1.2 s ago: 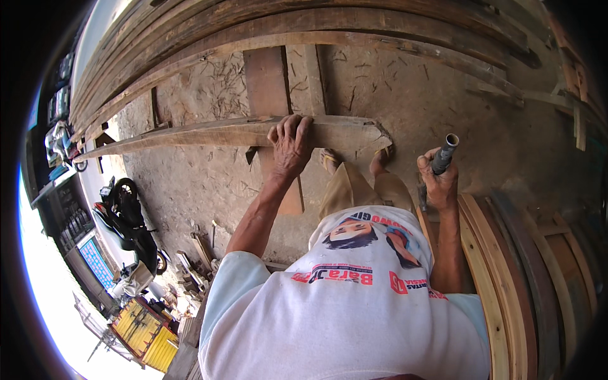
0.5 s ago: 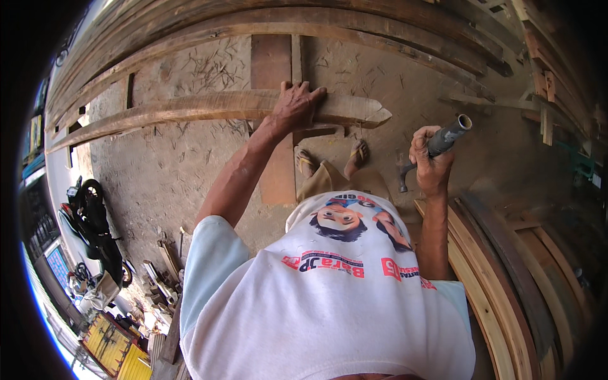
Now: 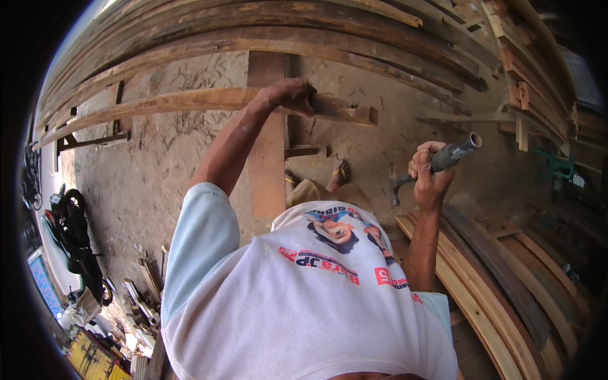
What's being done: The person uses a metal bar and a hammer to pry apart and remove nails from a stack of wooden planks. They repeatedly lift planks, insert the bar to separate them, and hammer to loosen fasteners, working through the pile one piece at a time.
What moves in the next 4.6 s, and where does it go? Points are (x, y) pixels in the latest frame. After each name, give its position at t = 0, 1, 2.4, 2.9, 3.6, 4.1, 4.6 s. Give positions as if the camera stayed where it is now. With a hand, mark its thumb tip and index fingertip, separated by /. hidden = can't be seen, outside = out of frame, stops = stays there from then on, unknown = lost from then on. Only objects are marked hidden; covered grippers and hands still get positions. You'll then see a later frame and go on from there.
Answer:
long wooden plank: (217, 99) (217, 106) (214, 105) (231, 107) (224, 105) (225, 106) (214, 102)
claw hammer with pipe handle: (432, 164) (403, 78) (306, 108) (325, 88) (394, 73) (418, 112) (393, 128)
left hand: (307, 114)/(309, 101) (322, 127)/(321, 104) (344, 117)/(341, 109) (339, 122)/(337, 112) (341, 120)/(339, 115) (336, 122)/(340, 113) (346, 130)/(349, 112)
right hand: (422, 151)/(422, 150) (388, 57)/(387, 69) (295, 108)/(302, 96) (307, 89)/(319, 78) (374, 58)/(379, 68) (417, 86)/(417, 100) (406, 106)/(388, 104)

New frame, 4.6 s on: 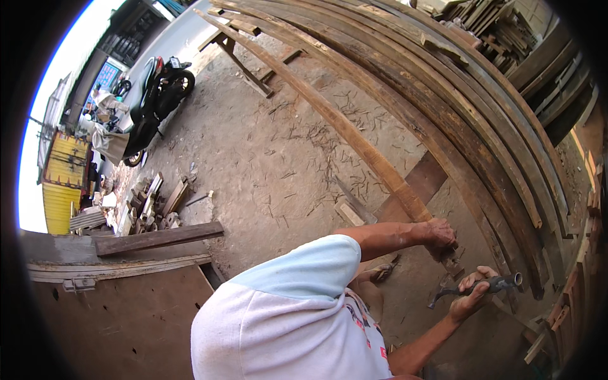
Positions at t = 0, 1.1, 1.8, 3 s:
long wooden plank: (372, 158) (358, 147) (331, 128) (332, 118)
claw hammer with pipe handle: (473, 288) (416, 307) (434, 266) (437, 267)
left hand: (434, 259)/(446, 248) (409, 291)/(408, 292) (404, 221)/(411, 203) (377, 182)/(387, 163)
right hand: (493, 280)/(482, 270) (417, 319)/(411, 307) (432, 263)/(431, 261) (422, 269)/(426, 272)

